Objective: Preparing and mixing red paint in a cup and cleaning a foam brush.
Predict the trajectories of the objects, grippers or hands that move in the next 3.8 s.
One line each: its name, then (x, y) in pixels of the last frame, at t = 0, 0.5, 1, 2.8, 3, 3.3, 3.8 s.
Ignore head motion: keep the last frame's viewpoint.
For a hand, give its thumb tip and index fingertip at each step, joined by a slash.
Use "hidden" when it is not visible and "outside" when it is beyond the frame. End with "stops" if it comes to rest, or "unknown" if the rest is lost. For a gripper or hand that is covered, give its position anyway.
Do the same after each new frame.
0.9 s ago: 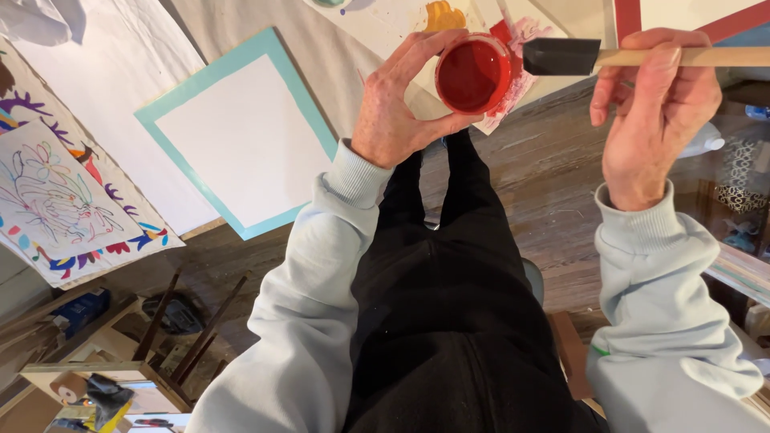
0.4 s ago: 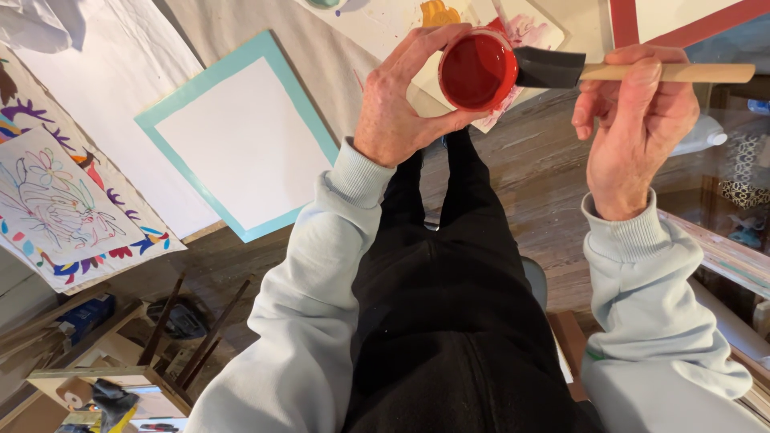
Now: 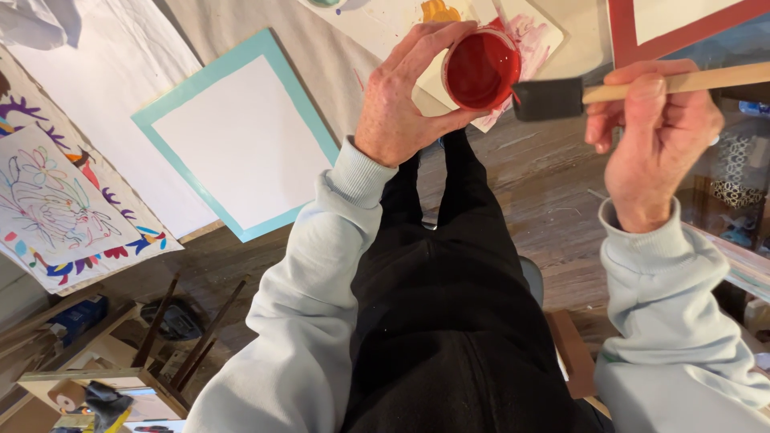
cup of red paint: (481, 69) (479, 80) (477, 72) (424, 40) stops
black foam brush with wooden handle: (632, 90) (631, 25) (613, 64) (647, 88) (689, 82) (690, 73) (653, 60)
white strip with red painted tip: (486, 10) (486, 10) (486, 10) hidden hidden (484, 91) (488, 117)
right hand: (657, 71)/(621, 83) (669, 1)/(636, 42) (627, 32)/(600, 64) (672, 80)/(637, 90) (711, 79)/(667, 90) (738, 65)/(684, 86) (670, 53)/(650, 56)

